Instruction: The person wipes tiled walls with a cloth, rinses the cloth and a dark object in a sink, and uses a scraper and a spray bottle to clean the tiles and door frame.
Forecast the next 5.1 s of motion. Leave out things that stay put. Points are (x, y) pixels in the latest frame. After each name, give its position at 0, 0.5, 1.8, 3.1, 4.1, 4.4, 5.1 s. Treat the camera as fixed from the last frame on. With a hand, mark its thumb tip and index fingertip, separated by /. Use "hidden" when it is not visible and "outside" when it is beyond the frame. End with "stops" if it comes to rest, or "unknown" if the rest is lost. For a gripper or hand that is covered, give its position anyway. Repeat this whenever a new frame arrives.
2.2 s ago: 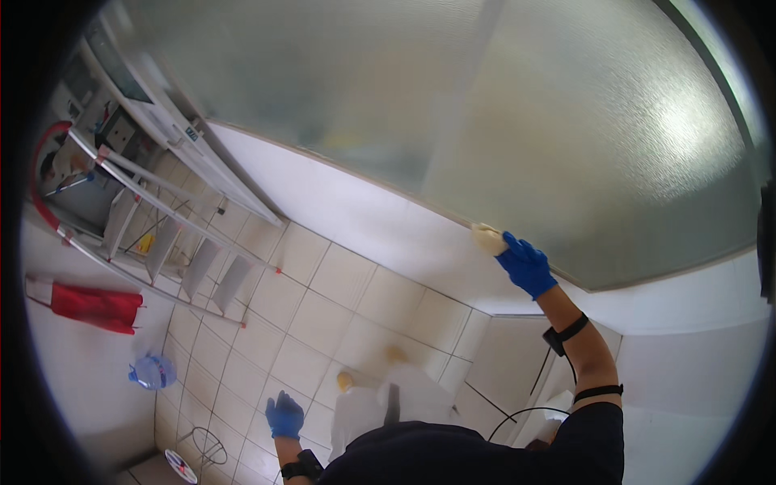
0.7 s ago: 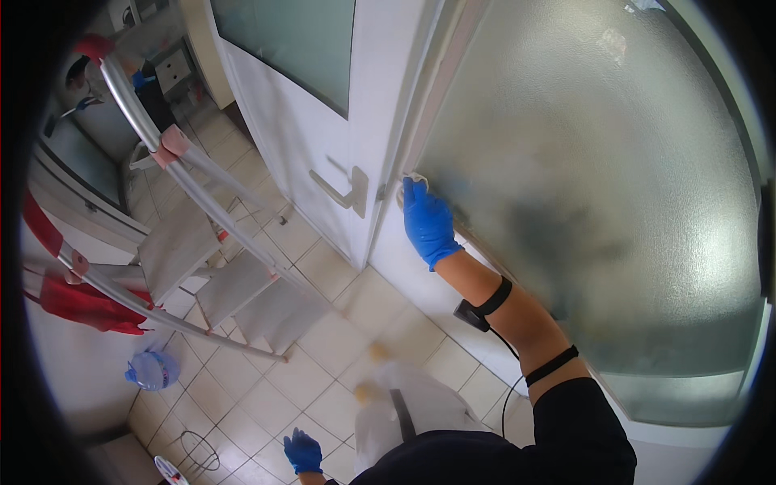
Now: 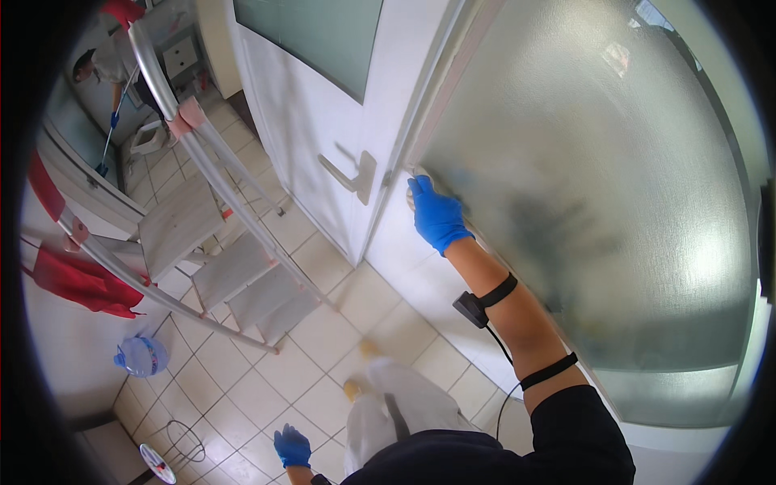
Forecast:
beige cleaning cloth: (417, 184) (538, 321) (420, 173) (407, 77) hidden (402, 84) (435, 61)
white door with frosted glass panel: (318, 107) (318, 107) (318, 107) (316, 79) (342, 6) (322, 29) (265, 50)
left hand: (274, 429)/(286, 423) (268, 403)/(284, 398) (303, 458)/(314, 453) (372, 207)/(361, 175) (371, 207)/(365, 185) (364, 207)/(357, 189) (306, 235)/(296, 220)
right hand: (421, 206)/(415, 185) (541, 333)/(541, 317) (428, 197)/(417, 179) (427, 116)/(404, 93) unknown

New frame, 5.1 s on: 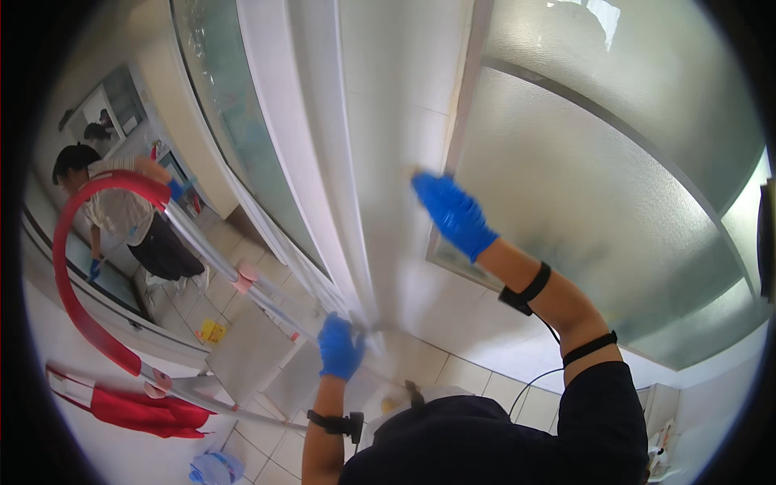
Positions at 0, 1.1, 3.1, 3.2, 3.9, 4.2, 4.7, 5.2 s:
beige cleaning cloth: (418, 176) (445, 6) (560, 334) (579, 337) (544, 353) (468, 309) (543, 364) (387, 270)
white door with frosted glass panel: (273, 194) (264, 199) (351, 280) stops
left hand: (362, 336)/(351, 328) (345, 351)/(335, 342) (338, 370)/(322, 352) (345, 396)/(325, 382) outside outside stops
right hand: (430, 204)/(421, 186) (452, 23)/outside (568, 341)/(559, 333) (588, 345)/(579, 337) (550, 348)/(540, 347) (487, 310)/(473, 311) (547, 360)/(540, 359) (407, 282)/(393, 276)

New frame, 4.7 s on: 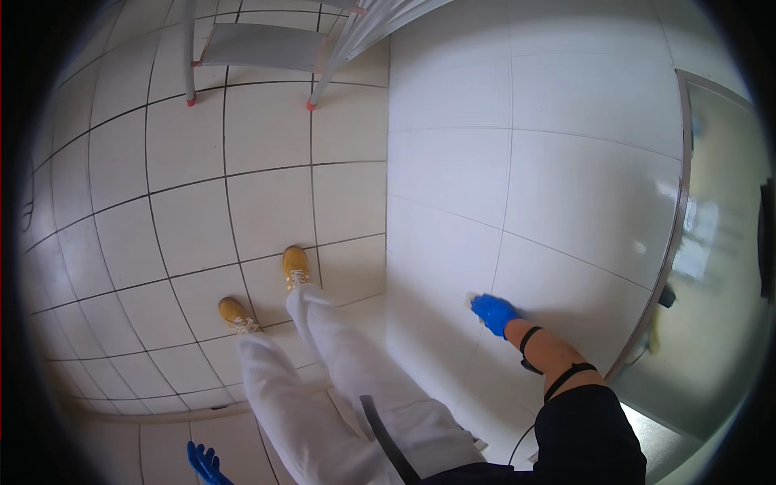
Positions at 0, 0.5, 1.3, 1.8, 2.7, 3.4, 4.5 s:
beige cleaning cloth: (473, 302) (563, 22) (503, 60) (517, 117) (538, 54) (455, 73) (413, 267)
left hand: (199, 453)/(192, 442) (196, 450)/(192, 442) (185, 430)/(187, 424) (200, 422)/(202, 414) (209, 416)/(211, 408) (201, 404)/(204, 401) (180, 396)/(183, 392)
right hand: (483, 304)/(475, 294) (547, 52)/(550, 32) (505, 85)/(505, 68) (526, 129)/(522, 106) (532, 61)/(533, 36) (453, 80)/(451, 60) (419, 274)/(416, 267)

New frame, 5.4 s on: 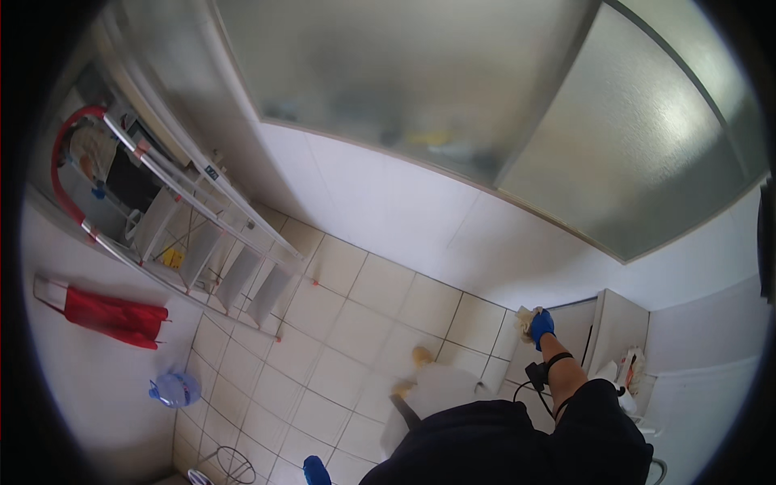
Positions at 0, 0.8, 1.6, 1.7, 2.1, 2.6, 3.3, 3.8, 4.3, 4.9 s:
beige cleaning cloth: (526, 321) (552, 446) (551, 396) (548, 385) (587, 318) (610, 274) (612, 274) (563, 285) (569, 295) (578, 288)
left hand: (317, 450)/(318, 448) (384, 375)/(379, 369) (327, 396)/(322, 394) (330, 378)/(325, 378) (353, 292)/(349, 291) (346, 276)/(343, 278) (392, 257)/(387, 257) (421, 237)/(417, 233) (481, 214)/(479, 210) (473, 209)/(472, 204)
right hand: (536, 313)/(535, 315) (563, 447)/(560, 443) (563, 390)/(560, 383) (561, 379)/(557, 371) (596, 317)/(593, 312) (602, 265)/(608, 270) (596, 258)/(604, 266) (567, 279)/(563, 284) (572, 289)/(569, 291) (580, 279)/(580, 284)

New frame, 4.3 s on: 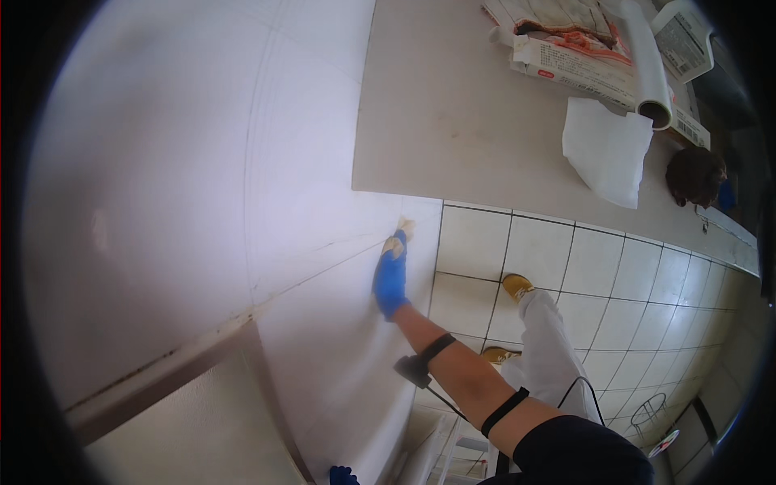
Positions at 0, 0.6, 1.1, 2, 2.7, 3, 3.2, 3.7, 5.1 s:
beige cleaning cloth: (398, 239) (377, 226) (385, 339) (639, 466) (587, 477) (630, 467) (653, 459) (697, 437) hidden
left hand: (348, 478)/(344, 470) (347, 477)/(342, 471) (344, 469)/(337, 461) (617, 411)/(615, 403) (704, 352)/(697, 349) (718, 319)/(712, 317) (744, 327)/(741, 320) (742, 326)/(738, 328) (714, 401)/(710, 405)
right hand: (383, 250)/(388, 230) (358, 239)/(368, 215) (387, 317)/(388, 314) (645, 467)/(646, 463) (591, 478)/(594, 475) (647, 459)/(650, 455) (669, 449)/(672, 445) (697, 440)/(700, 436) unknown

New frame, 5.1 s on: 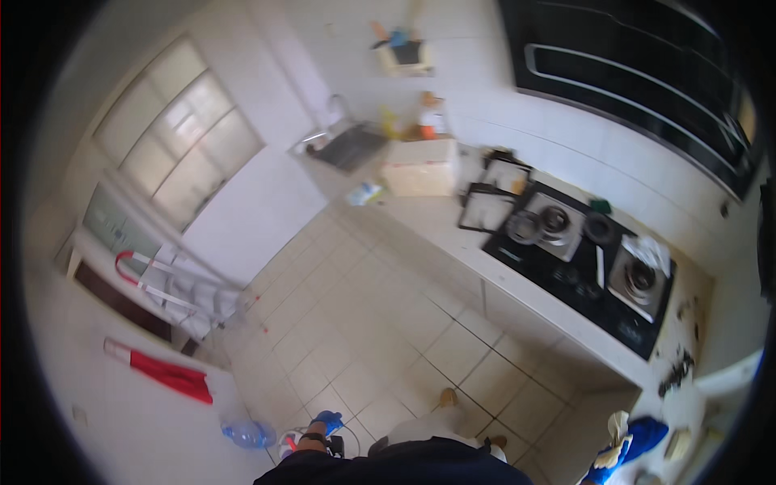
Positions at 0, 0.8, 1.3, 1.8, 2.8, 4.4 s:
beige cleaning cloth: (614, 441) (597, 329) (541, 247) (442, 207) (272, 193) (204, 134)
left hand: (340, 414)/(338, 423) (359, 363)/(359, 374) (337, 398)/(346, 405) (328, 401)/(331, 406) (254, 315)/(257, 318) (224, 275)/(227, 278)
right hand: (628, 439)/(624, 432) (606, 331)/(604, 327) (556, 243)/(551, 245) (445, 204)/(447, 202) (275, 187)/(275, 187) (202, 141)/(204, 134)

